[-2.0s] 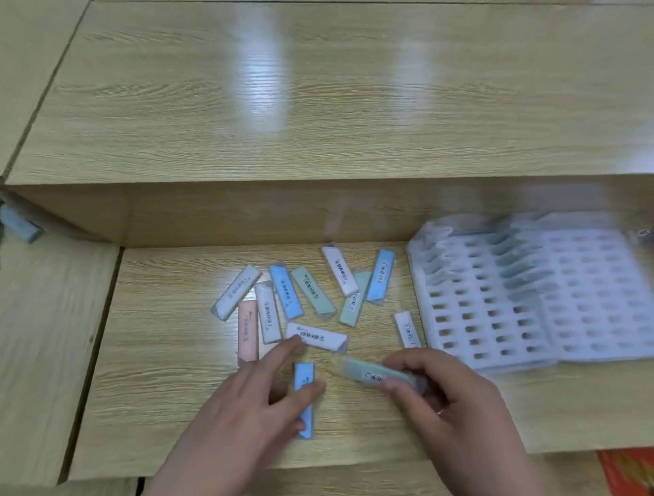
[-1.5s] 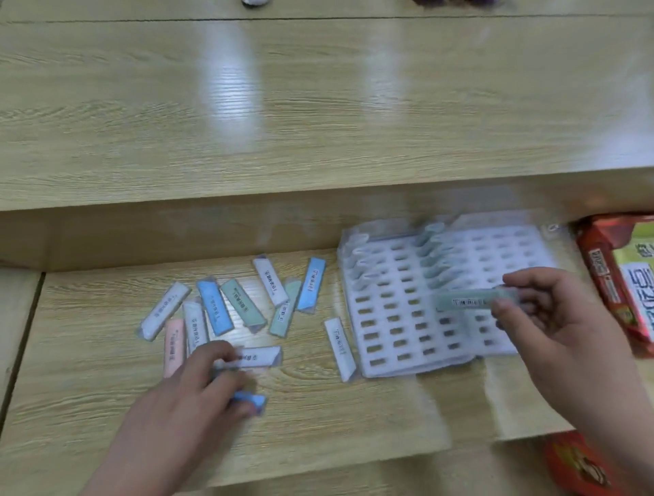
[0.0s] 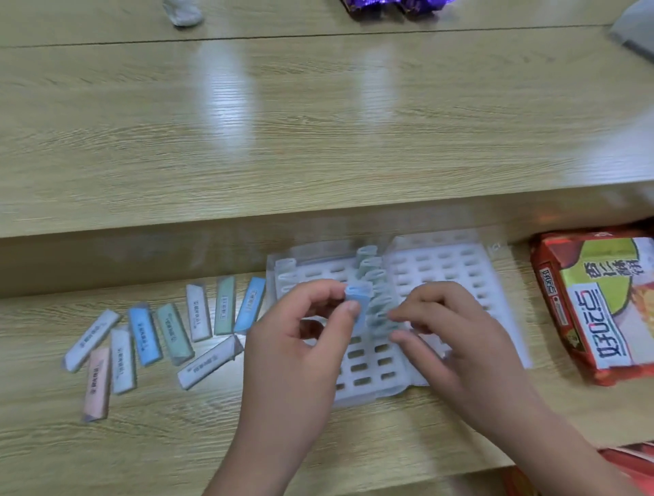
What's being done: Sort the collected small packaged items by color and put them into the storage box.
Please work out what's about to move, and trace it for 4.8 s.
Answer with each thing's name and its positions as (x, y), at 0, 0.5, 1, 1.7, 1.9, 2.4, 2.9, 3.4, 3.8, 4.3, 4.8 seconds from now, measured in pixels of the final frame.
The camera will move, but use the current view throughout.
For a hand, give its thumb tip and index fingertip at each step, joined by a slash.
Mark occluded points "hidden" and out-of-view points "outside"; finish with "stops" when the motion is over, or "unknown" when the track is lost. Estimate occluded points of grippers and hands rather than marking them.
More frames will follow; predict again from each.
blue wrapped eraser: (357, 305) (448, 247) (409, 253) stops
green wrapped eraser: (174, 332) (174, 332) (174, 332) (174, 332) (174, 332) (162, 326) (150, 315) (301, 310) (315, 322) (363, 342) (373, 346)
green wrapped eraser: (225, 305) (225, 305) (225, 305) (225, 305) (225, 305) (214, 296) (235, 317) (410, 318) (394, 331) (388, 333) (385, 327)
left hand: (356, 302)/(358, 294) (450, 329)/(443, 325) (405, 371)/(407, 365) (202, 354)/(210, 332) (152, 350)/(145, 329) (167, 329)/(156, 313) (136, 300)/(133, 289) (273, 328)/(277, 308) (331, 341)/(340, 325) (361, 360)/(374, 349) (365, 361)/(379, 361)
right hand: (398, 332)/(390, 317) (456, 250)/(465, 241) (425, 247)/(420, 240) (264, 309)/(263, 294) (185, 323)/(200, 280) (221, 302)/(224, 281) (236, 308)/(236, 310) (427, 313)/(426, 289) (405, 337)/(394, 315) (406, 344)/(394, 323) (406, 348)/(396, 317)

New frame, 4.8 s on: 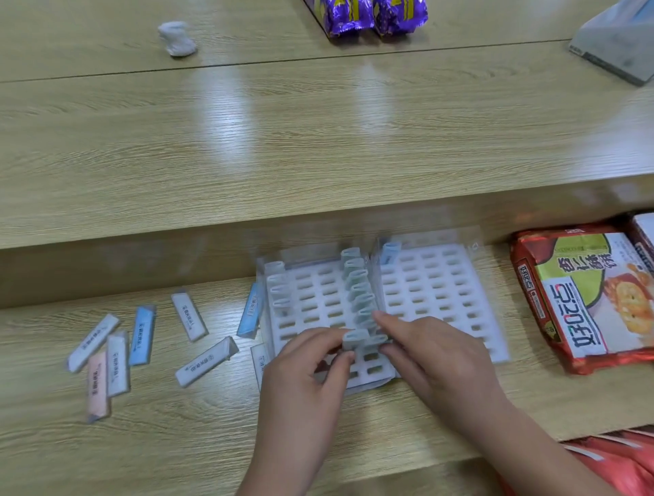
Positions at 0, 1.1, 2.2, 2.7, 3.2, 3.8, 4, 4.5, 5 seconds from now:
green wrapped eraser: (357, 341) (376, 345) (368, 350) (368, 350) (368, 350) hidden hidden hidden hidden
white wrapped eraser: (206, 362) (206, 362) (206, 362) (204, 360) (186, 378) (289, 311) (280, 308) stops
white wrapped eraser: (118, 364) (118, 364) (118, 364) (116, 358) (115, 342) (239, 322) (253, 320) (272, 323) (282, 328)
left hand: (350, 355)/(361, 353) (296, 354)/(297, 326) (160, 374)/(152, 351) (127, 375)/(99, 373) (115, 350)/(103, 354) (247, 336)/(248, 326) (260, 334)/(262, 319) (277, 332)/(276, 326) (279, 334)/(277, 317)
right hand: (388, 342)/(377, 312) (398, 347)/(388, 335) (191, 365)/(189, 319) (212, 360)/(213, 351) (200, 384)/(192, 372) (294, 322)/(297, 307) (293, 315)/(294, 304) (292, 311)/(290, 302) (298, 322)/(283, 304)

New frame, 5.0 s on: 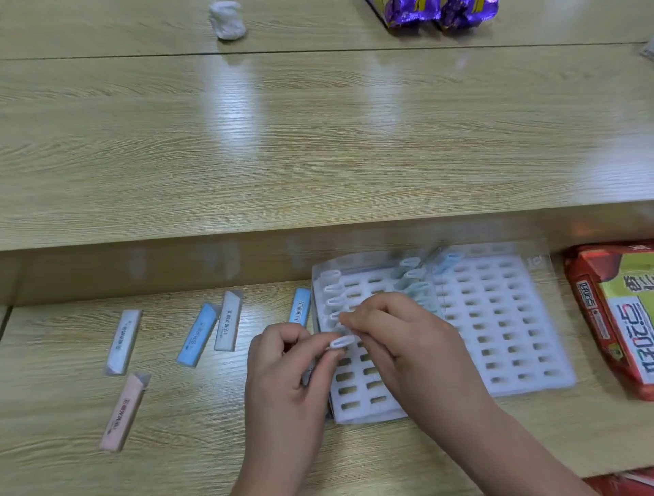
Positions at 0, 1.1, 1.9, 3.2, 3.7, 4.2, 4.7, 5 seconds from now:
blue wrapped eraser: (197, 334) (197, 334) (180, 338) (487, 283) (463, 270) (446, 284) (452, 284) (456, 284)
blue wrapped eraser: (299, 308) (299, 308) (249, 338) (492, 279) (474, 264) (454, 271) stops
left hand: (340, 349)/(337, 330) (226, 363)/(226, 343) (178, 342)/(168, 343) (497, 296)/(505, 290) (472, 272)/(466, 262) (448, 301)/(446, 290) (392, 304)/(378, 283) (218, 350)/(209, 334)
right hand: (356, 336)/(342, 316) (282, 348)/(271, 327) (246, 357)/(229, 315) (503, 281)/(509, 267) (479, 265)/(475, 256) (484, 285)/(458, 260) (486, 285)/(462, 259) (318, 329)/(300, 304)

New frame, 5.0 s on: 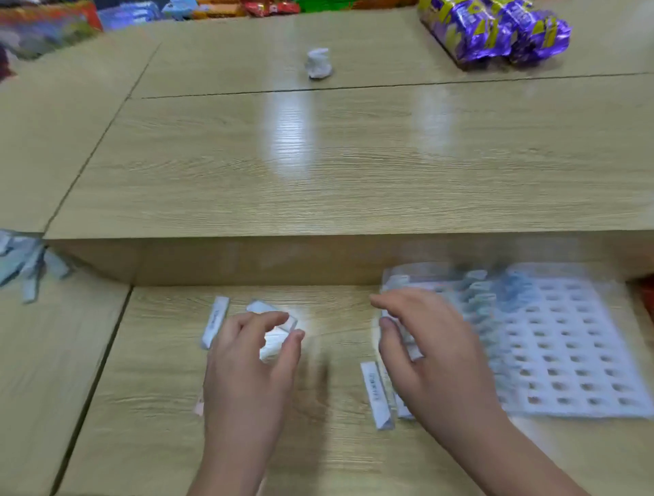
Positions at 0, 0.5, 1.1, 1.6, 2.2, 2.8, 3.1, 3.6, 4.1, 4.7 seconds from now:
white wrapped eraser: (215, 321) (217, 318) (230, 306) (380, 304) (398, 348) (406, 354) (408, 354) (406, 357) (401, 356) hidden
white wrapped eraser: (271, 314) (261, 313) (270, 303) (498, 323) (451, 360) (417, 370) (417, 373) (417, 374) (414, 367) hidden
pink wrapped eraser: (199, 407) (199, 407) (199, 407) (199, 407) (199, 407) (199, 407) (199, 407) (199, 407) (199, 407) (210, 393)
left hand: (299, 334)/(292, 319) (215, 325)/(210, 316) (227, 311)/(232, 296) (393, 308)/(390, 292) (408, 357)/(420, 341) (410, 361)/(418, 342) (409, 361)/(414, 340) (401, 361)/(409, 342) (385, 374)/(409, 346) (255, 370)/(253, 344)
right hand: (389, 323)/(374, 300) (256, 324)/(263, 307) (267, 312)/(265, 298) (490, 333)/(500, 307) (443, 370)/(443, 352) (426, 400)/(421, 381) (427, 396)/(423, 380) (430, 402)/(432, 389) (427, 383)/(418, 365) (345, 403)/(348, 372)

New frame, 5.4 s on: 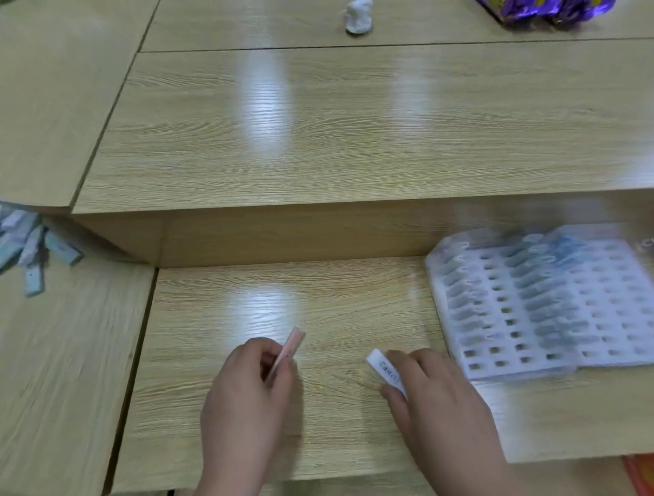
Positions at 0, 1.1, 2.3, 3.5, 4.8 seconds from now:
white wrapped eraser: (387, 372) (532, 344) hidden hidden hidden
pink wrapped eraser: (285, 355) (459, 338) outside outside outside
left hand: (294, 352)/(284, 359) (439, 351)/(436, 338) outside (594, 361)/(583, 370) outside
right hand: (381, 412)/(386, 369) (517, 365)/(509, 348) outside outside outside

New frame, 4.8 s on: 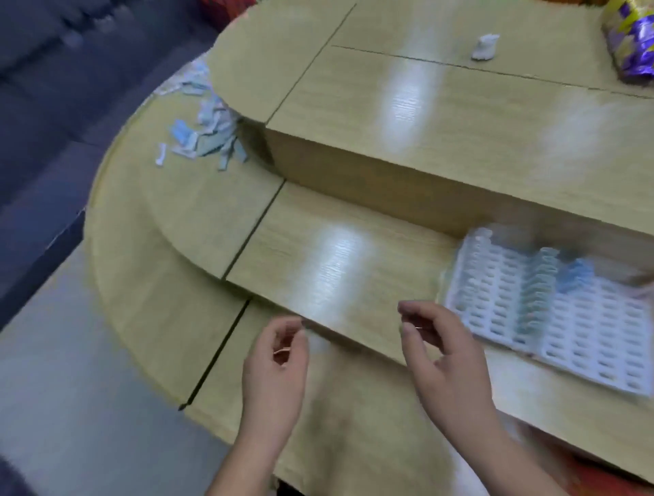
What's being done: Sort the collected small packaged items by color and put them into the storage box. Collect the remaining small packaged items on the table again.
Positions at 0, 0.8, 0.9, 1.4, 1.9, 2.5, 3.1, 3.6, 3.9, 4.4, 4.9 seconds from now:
pile of pastel wrapped erasers: (202, 118) (202, 118) (202, 118) (202, 118) (202, 118) (202, 118) (219, 101) (210, 88) (217, 98) stops
left hand: (303, 334)/(307, 323) outside outside outside (62, 106)/(69, 88) (153, 90)/(169, 58) (186, 91)/(206, 69) (193, 56)/(215, 49) (203, 73)/(225, 63) (205, 78)/(225, 73) (209, 74)/(219, 76)
right hand: (405, 330)/(398, 311) (56, 307)/(48, 293) (53, 281)/(40, 266) (54, 192)/(45, 177) (96, 155)/(102, 142) (134, 140)/(165, 138) (178, 121)/(205, 124) (174, 84)/(197, 79) (188, 90)/(210, 86) stops

